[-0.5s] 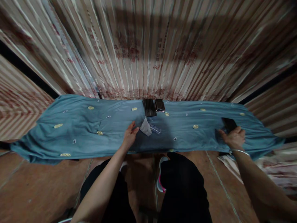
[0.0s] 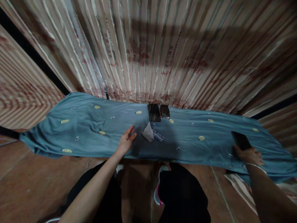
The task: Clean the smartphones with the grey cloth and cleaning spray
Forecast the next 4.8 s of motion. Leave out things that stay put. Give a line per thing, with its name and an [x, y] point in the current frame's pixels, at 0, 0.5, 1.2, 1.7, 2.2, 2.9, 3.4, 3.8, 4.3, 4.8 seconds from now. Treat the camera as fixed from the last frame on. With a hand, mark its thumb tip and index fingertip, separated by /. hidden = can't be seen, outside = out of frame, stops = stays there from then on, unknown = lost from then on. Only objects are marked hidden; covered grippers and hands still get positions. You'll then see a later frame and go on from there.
black smartphone with a pink-white display: [242, 142] [231, 144] [110, 134] [113, 132] [119, 133] [120, 133] [122, 133] stops
left hand: [137, 133]/[135, 126] [140, 135]/[139, 129] [119, 127]/[130, 122] [118, 125]/[130, 123] [122, 126]/[134, 123] stops
right hand: [231, 141]/[251, 145] [229, 142]/[227, 143] [127, 143]/[137, 128] [133, 141]/[131, 141] [132, 145]/[132, 141] [134, 142]/[133, 136] [138, 140]/[134, 138] [139, 141]/[134, 137] [138, 140]/[134, 137] [138, 139]/[134, 140]

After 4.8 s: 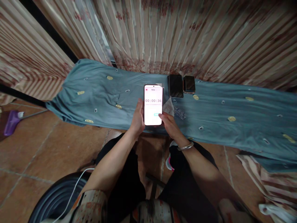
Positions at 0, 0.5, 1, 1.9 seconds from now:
black smartphone with a pink-white display: [153, 105] [153, 105] [159, 109] [167, 115]
left hand: [140, 99]/[151, 95] [141, 99]/[151, 96] [146, 102]/[158, 101] [157, 106]/[166, 111]
right hand: [157, 113]/[152, 114] [158, 113]/[152, 114] [165, 109]/[161, 107] [167, 106]/[169, 103]

